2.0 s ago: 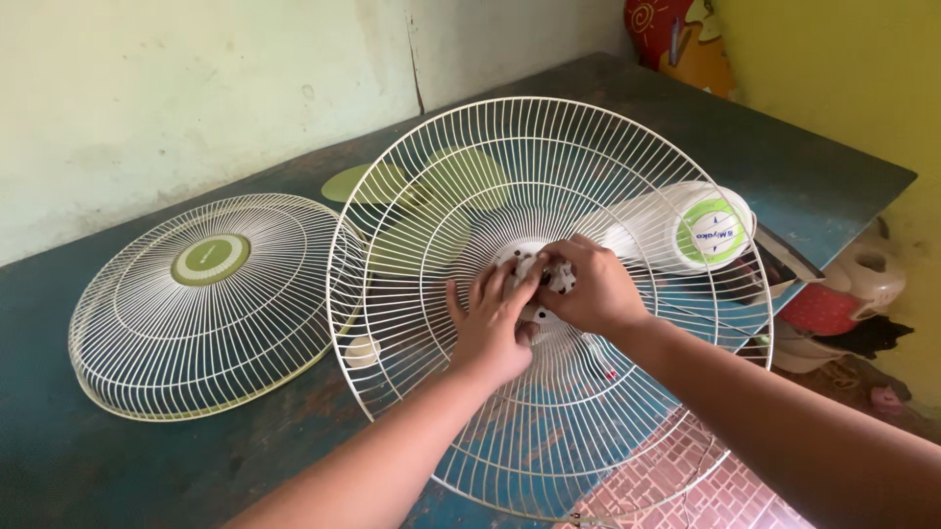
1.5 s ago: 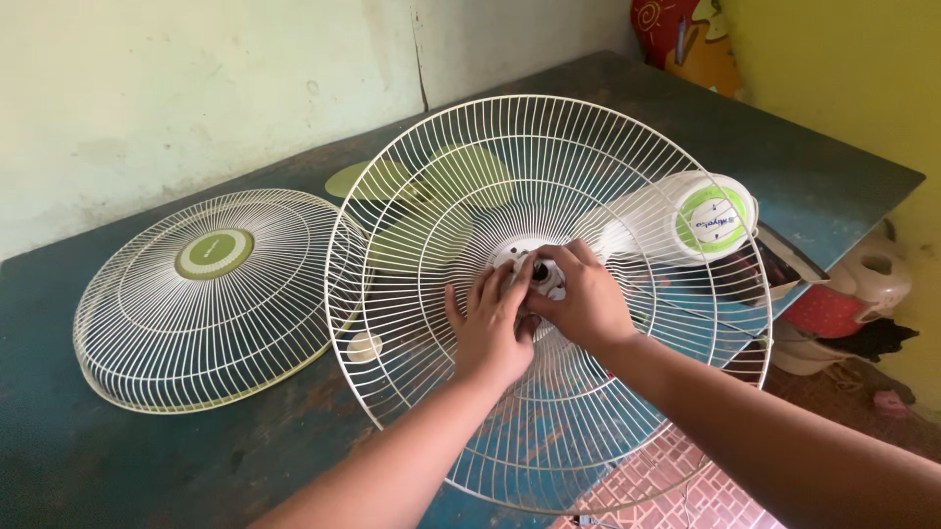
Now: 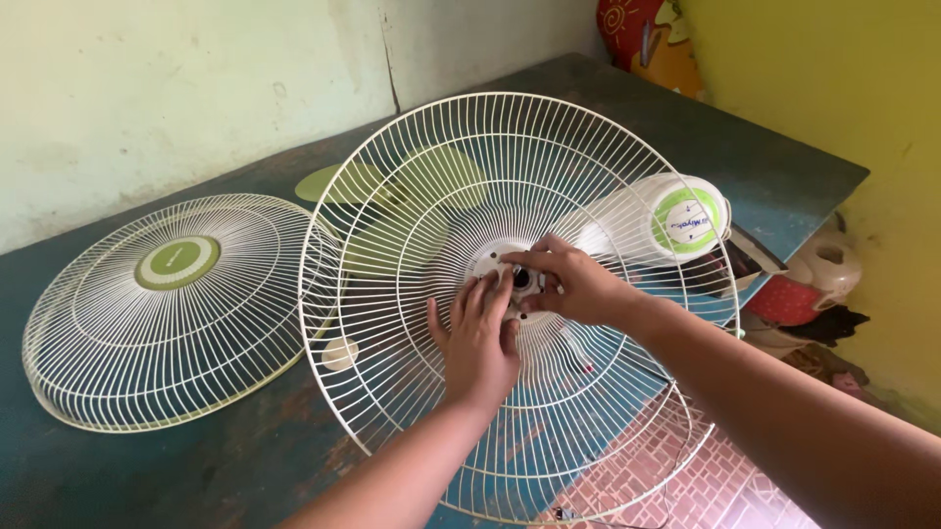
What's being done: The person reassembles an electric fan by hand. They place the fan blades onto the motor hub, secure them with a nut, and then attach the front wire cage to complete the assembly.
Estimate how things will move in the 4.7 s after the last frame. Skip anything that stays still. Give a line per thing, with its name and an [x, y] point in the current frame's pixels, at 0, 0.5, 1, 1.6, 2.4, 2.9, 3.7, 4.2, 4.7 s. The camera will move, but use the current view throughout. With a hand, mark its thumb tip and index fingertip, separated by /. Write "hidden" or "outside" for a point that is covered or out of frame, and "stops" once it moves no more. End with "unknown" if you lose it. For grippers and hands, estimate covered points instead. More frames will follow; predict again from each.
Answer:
white fan body with rear wire cage: [523, 294] [523, 296] [524, 296] [524, 296] [521, 275] [506, 260] [510, 250] stops
white notched lock ring: [525, 281] [524, 281] [524, 280] [522, 280] [510, 253] [494, 236] [532, 192] stops
left hand: [510, 321]/[506, 269] [506, 324]/[508, 270] [516, 337]/[506, 268] [519, 319]/[502, 271] [503, 232]/[504, 235] [487, 219]/[489, 216] [359, 210]/[366, 200] [261, 261]/[269, 247] [256, 306]/[267, 290]
right hand: [524, 315]/[503, 259] [520, 313]/[509, 255] [516, 312]/[511, 255] [508, 309]/[505, 257] [501, 280]/[502, 232] [489, 264]/[492, 221] [479, 238]/[483, 205] [377, 265]/[376, 234] [349, 287]/[345, 262]

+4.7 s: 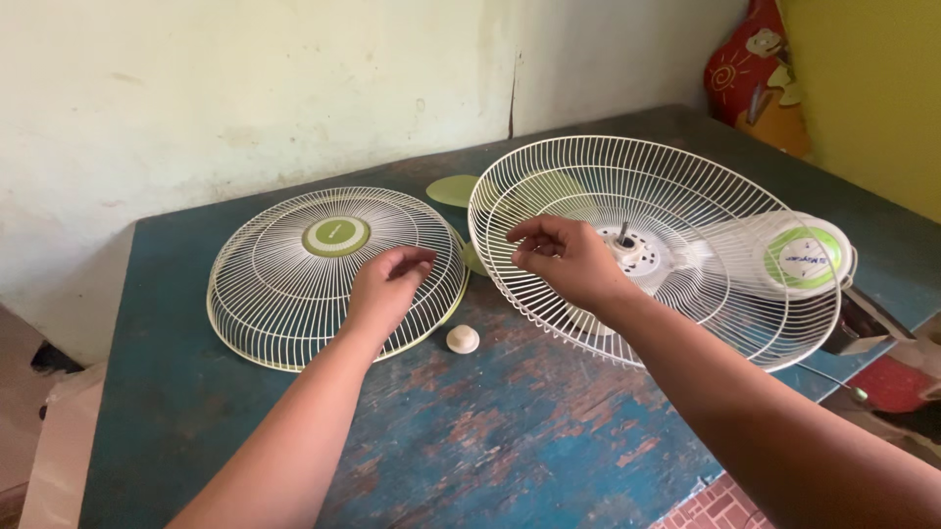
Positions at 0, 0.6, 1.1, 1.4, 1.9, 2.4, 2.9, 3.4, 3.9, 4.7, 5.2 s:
white fan body with rear wire cage: [650, 253] [650, 253] [660, 243] [675, 223] [677, 216] [687, 233] stops
green three-blade propeller: [509, 212] [509, 212] [509, 212] [509, 212] [509, 212] [509, 212] [509, 212] [509, 208] [455, 187] [488, 36] [674, 130]
left hand: [426, 267]/[433, 257] [461, 244]/[462, 271] [516, 258]/[522, 272] [542, 247]/[542, 261] [538, 224]/[541, 244] [483, 262]/[489, 269] [473, 275]/[474, 281] [461, 276]/[467, 281] [450, 232]/[450, 246] [461, 167]/[456, 155] [591, 217]/[588, 222]
right hand: [516, 260]/[512, 241] [506, 311]/[487, 260] [549, 307]/[523, 287] [584, 286]/[550, 257] [566, 270]/[559, 230] [514, 295]/[511, 286] [518, 282]/[519, 284] [517, 266]/[517, 263] [489, 254]/[485, 250] [550, 174]/[536, 184] [705, 187]/[690, 184]

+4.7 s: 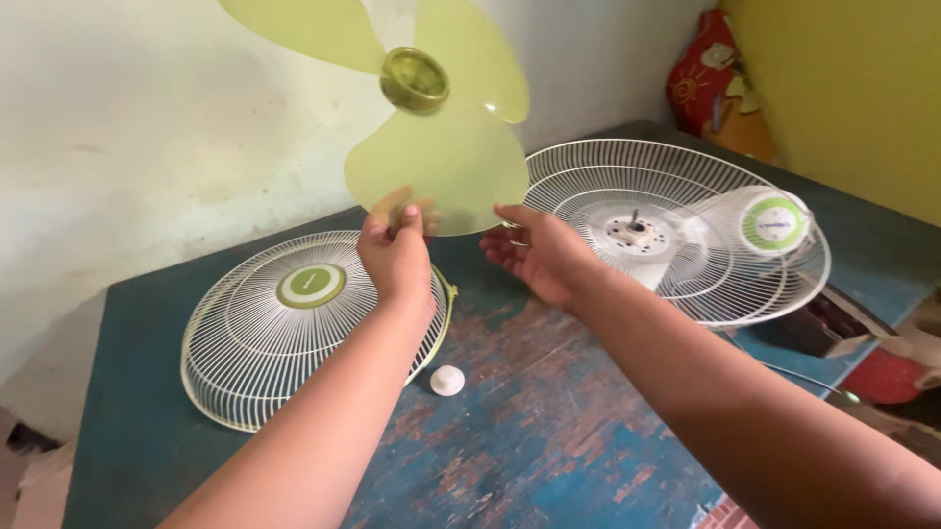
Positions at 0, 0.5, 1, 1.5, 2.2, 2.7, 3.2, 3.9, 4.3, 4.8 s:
white fan body with rear wire cage: [659, 235] [659, 235] [659, 235] [659, 235] [659, 235] [659, 235] [659, 235] [659, 235] [659, 235] [686, 271]
green three-blade propeller: [415, 81] [622, 151] [696, 186] [688, 193] [674, 192] [669, 199] [673, 203] [729, 232] [742, 230] [744, 235]
left hand: [413, 207]/[408, 196] [551, 242]/[549, 248] [573, 260]/[542, 241] [586, 211]/[617, 192] [592, 224]/[614, 210] [589, 230]/[612, 221] [616, 225]/[617, 223] [659, 263]/[666, 254] [670, 252]/[685, 238] [633, 231]/[634, 210]
right hand: [502, 205]/[491, 216] [659, 201]/[646, 200] [702, 243]/[693, 229] [699, 248]/[685, 237] [692, 245]/[678, 234] [687, 245]/[674, 238] [679, 267]/[670, 254] [686, 280]/[703, 237] [688, 285]/[710, 239] [682, 291]/[700, 237]

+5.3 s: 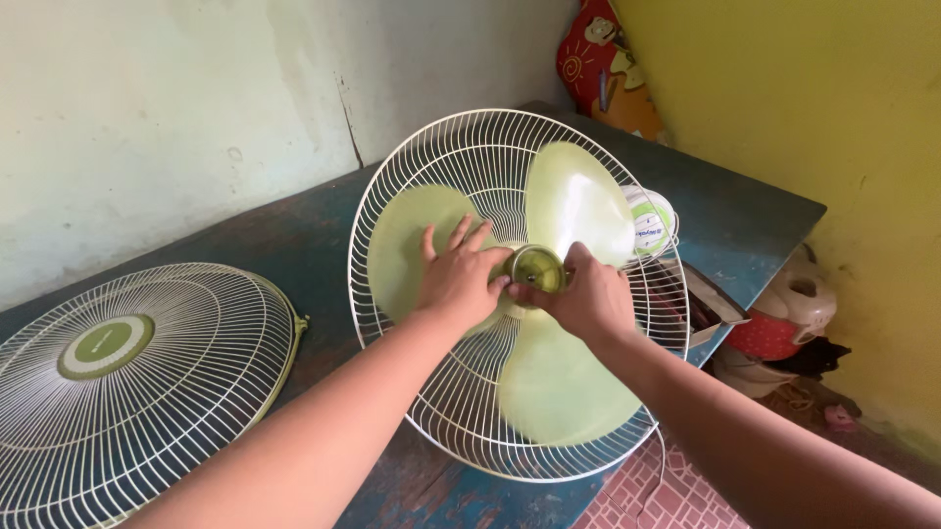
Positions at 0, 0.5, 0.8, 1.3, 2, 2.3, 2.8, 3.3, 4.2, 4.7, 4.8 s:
green three-blade propeller: [534, 275] [531, 269] [527, 271] [514, 270] [504, 262] [517, 268] [518, 280] [522, 285] [521, 277] [520, 270] [521, 269]
left hand: [503, 279]/[510, 253] [435, 233]/[435, 197] [372, 246]/[378, 215] [343, 269]/[351, 231] [334, 244]/[334, 241] [385, 272]/[345, 224] [383, 286]/[350, 229] [381, 272]/[355, 224] [400, 269]/[359, 219] [402, 259]/[359, 217] [402, 261]/[359, 217]
right hand: [511, 299]/[570, 276] [512, 294]/[564, 263] [519, 302]/[546, 252] [521, 307]/[529, 243] [510, 256]/[541, 262] [516, 267]/[545, 263] [523, 281]/[541, 271] [529, 289]/[548, 288] [520, 281]/[554, 287] [523, 264]/[554, 290] [523, 264]/[555, 286]

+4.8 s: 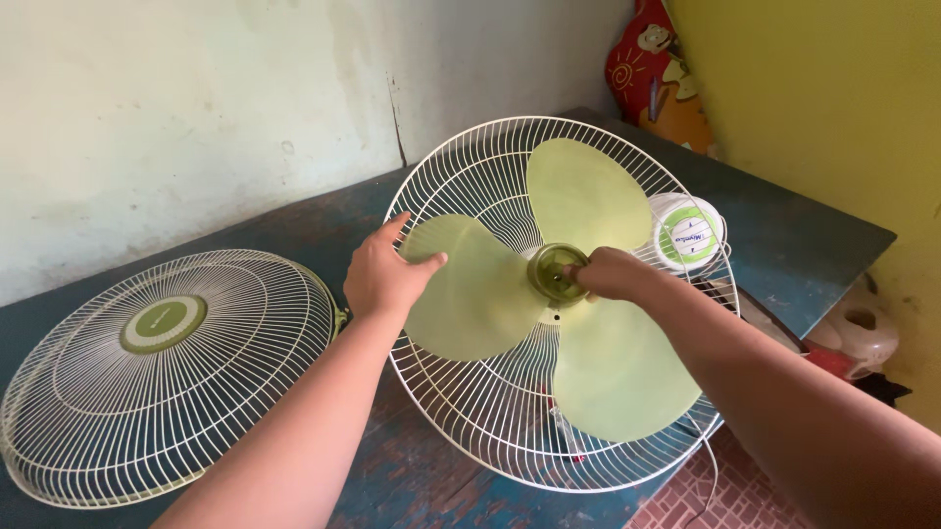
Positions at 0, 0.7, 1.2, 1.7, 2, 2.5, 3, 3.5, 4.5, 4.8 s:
white fan body with rear wire cage: [562, 301] [561, 301] [553, 297] [555, 299] [553, 296] [557, 294] [558, 294] [558, 295] [544, 278] [545, 278]
green three-blade propeller: [559, 275] [563, 263] [585, 222] [557, 252] [552, 253] [554, 265] [553, 262] [552, 263] [524, 244] [523, 244]
left hand: [442, 260]/[402, 215] [410, 212]/[404, 223] [393, 200]/[403, 254] [360, 202]/[396, 246] [362, 214]/[390, 237] [422, 279]/[387, 216] [434, 281]/[391, 210] [432, 275]/[399, 217] [411, 283]/[367, 232] [411, 276]/[373, 228]
right hand: [562, 269]/[593, 294] [564, 267]/[595, 282] [587, 230]/[613, 253] [561, 256]/[588, 278] [555, 260]/[581, 273] [554, 268]/[578, 271] [557, 268]/[559, 244] [557, 269]/[559, 256] [515, 262]/[522, 248] [519, 263]/[521, 247]

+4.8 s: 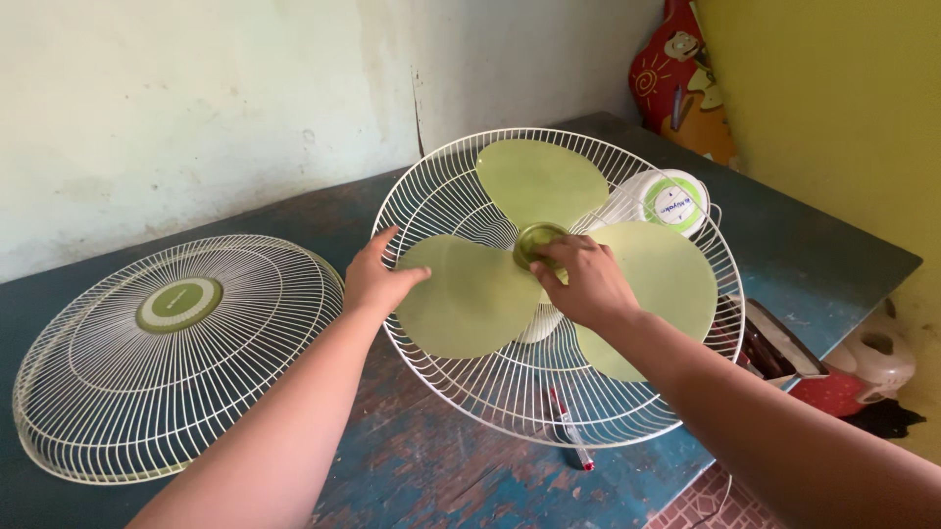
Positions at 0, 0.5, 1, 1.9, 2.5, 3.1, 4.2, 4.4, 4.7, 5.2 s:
white fan body with rear wire cage: [559, 285] [560, 292] [547, 288] stops
green three-blade propeller: [541, 250] [559, 258] [553, 278] [545, 280] stops
round white cap nut: hidden hidden [323, 419] [323, 419] [323, 419] [323, 419] [323, 419] [328, 419] [339, 416] [335, 439]
left hand: [427, 274]/[392, 224] [430, 259]/[409, 189] [422, 227]/[435, 161] [397, 264]/[372, 231] [366, 351]/[340, 315] [256, 406]/[238, 375] [300, 438]/[291, 410] [325, 429]/[318, 395] [335, 433]/[337, 400] [320, 450]/[329, 428]
right hand: [536, 268]/[539, 252] [558, 287]/[553, 264] [532, 316]/[542, 274] [569, 326]/[578, 300] [531, 371]/[528, 331] [409, 394]/[397, 354] [385, 453]/[362, 413] [392, 463]/[374, 414] [394, 465]/[372, 416] [390, 460]/[364, 417]

